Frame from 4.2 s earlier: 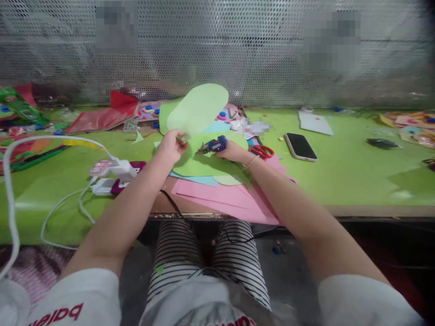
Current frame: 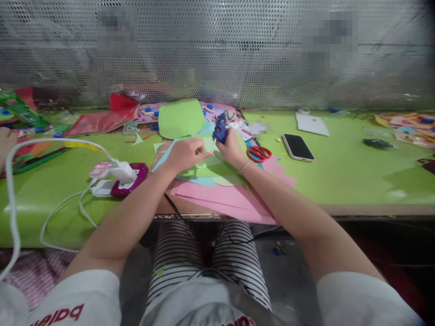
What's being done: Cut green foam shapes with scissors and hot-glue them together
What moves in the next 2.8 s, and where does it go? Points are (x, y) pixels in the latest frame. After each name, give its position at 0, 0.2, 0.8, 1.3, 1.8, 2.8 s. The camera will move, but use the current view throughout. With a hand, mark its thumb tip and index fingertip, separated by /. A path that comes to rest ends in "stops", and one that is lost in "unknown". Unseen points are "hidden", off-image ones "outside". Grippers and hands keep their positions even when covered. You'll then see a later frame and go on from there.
left hand: (212, 154)/(200, 155) (213, 155)/(199, 156) (213, 153)/(196, 159) (212, 154)/(195, 159) (212, 152)/(195, 160) (213, 156)/(215, 150)

